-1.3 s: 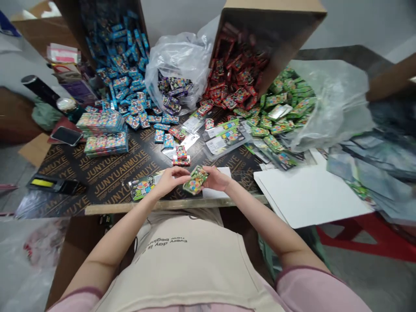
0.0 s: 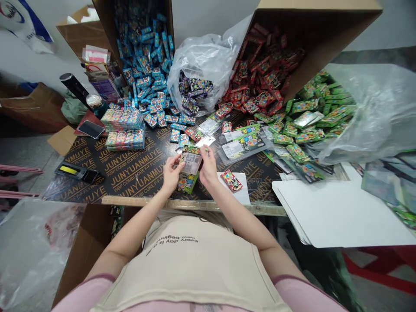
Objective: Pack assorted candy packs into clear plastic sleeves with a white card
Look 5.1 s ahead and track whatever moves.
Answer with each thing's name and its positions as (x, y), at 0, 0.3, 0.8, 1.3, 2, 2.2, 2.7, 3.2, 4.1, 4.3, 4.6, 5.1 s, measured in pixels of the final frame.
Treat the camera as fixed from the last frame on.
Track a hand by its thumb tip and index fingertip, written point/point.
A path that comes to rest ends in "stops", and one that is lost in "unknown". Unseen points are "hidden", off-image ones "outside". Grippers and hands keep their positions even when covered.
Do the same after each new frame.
clear plastic sleeve with printed card: (189, 170) (190, 177) (193, 179) (195, 181) (195, 180) (195, 180) (195, 180) (193, 181) (165, 176) (164, 178) (161, 181) (180, 179)
left hand: (184, 162)/(180, 154) (180, 157)/(183, 161) (188, 157)/(187, 157) (194, 161)/(191, 162) (192, 163)/(200, 162) (192, 162)/(200, 162) (192, 163)/(197, 162) (192, 165)/(190, 166) (176, 192)/(186, 175) (175, 193)/(186, 175) (180, 189)/(183, 179) (178, 163)/(178, 159)
right hand: (201, 147)/(203, 145) (198, 151)/(203, 146) (200, 157)/(199, 156) (200, 160)/(201, 160) (215, 172)/(216, 173) (217, 172)/(217, 175) (215, 157)/(220, 157) (190, 161)/(192, 152) (223, 176)/(222, 170) (225, 172)/(226, 166) (223, 172)/(223, 171) (228, 170)/(223, 170)

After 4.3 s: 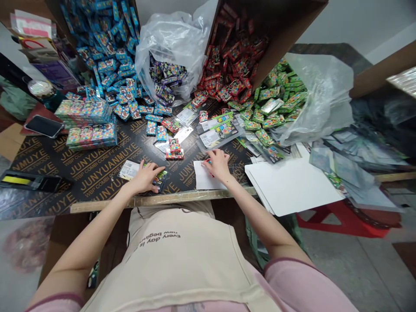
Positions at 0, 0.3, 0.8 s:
clear plastic sleeve with printed card: (142, 175) (139, 179) (158, 175)
left hand: (157, 189)/(165, 169) (161, 184)/(163, 173) (154, 158)/(153, 153)

